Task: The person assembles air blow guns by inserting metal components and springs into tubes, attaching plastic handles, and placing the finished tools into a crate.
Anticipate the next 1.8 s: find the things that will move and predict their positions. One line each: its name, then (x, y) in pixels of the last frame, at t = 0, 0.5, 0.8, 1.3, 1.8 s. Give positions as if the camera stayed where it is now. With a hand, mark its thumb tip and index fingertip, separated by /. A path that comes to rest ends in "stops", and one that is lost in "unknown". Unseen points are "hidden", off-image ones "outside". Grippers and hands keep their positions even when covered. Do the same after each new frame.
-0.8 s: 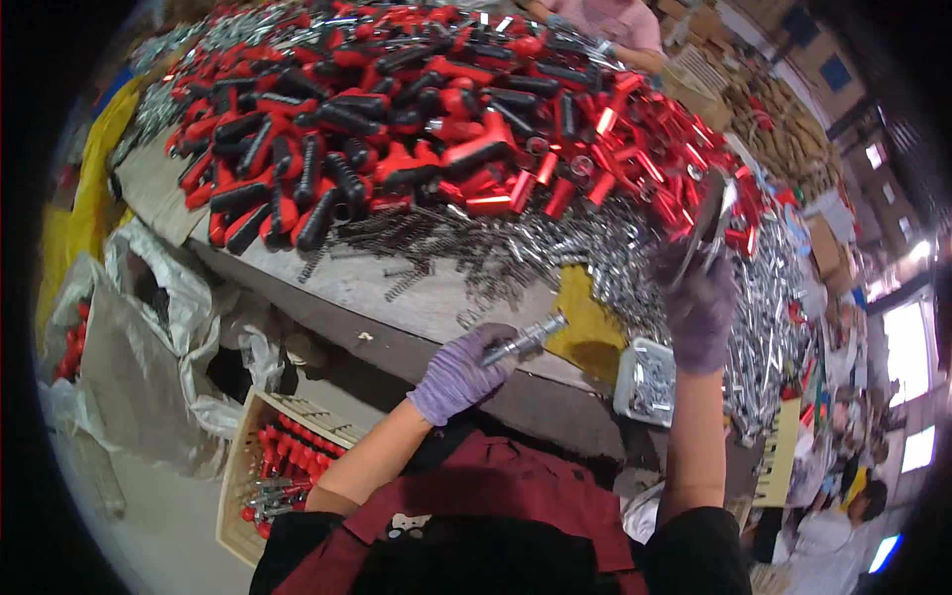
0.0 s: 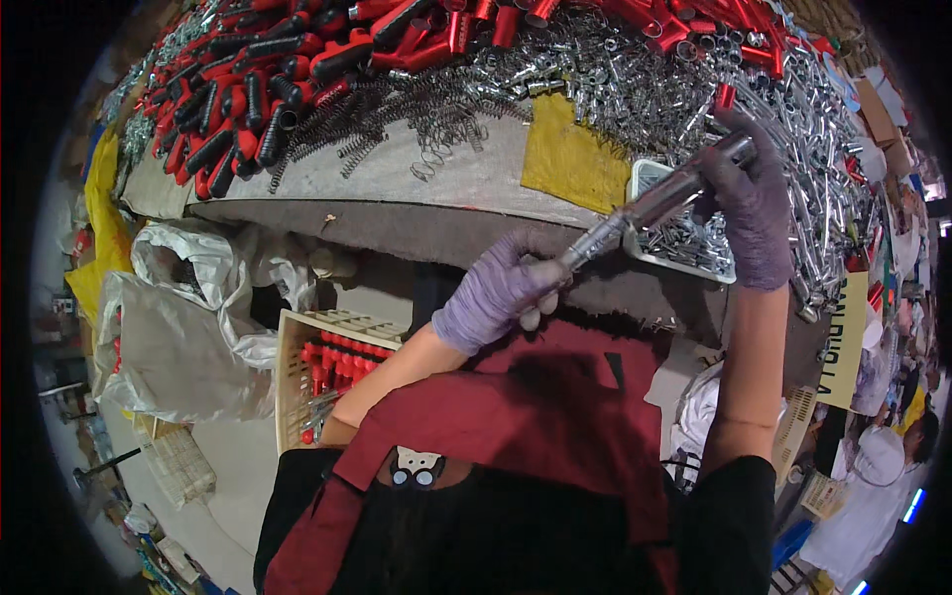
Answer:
slotted chrome metal sleeve: (686, 181) (572, 310) (581, 301) (570, 271) (561, 265)
left hand: (561, 265)/(560, 270) (544, 283)/(581, 307) (578, 322)/(587, 300) (565, 296)/(570, 299) (557, 291)/(563, 286)
right hand: (710, 150)/(714, 123) (591, 220)/(591, 214) (594, 248)/(594, 245) (647, 194)/(650, 181) (645, 213)/(648, 198)

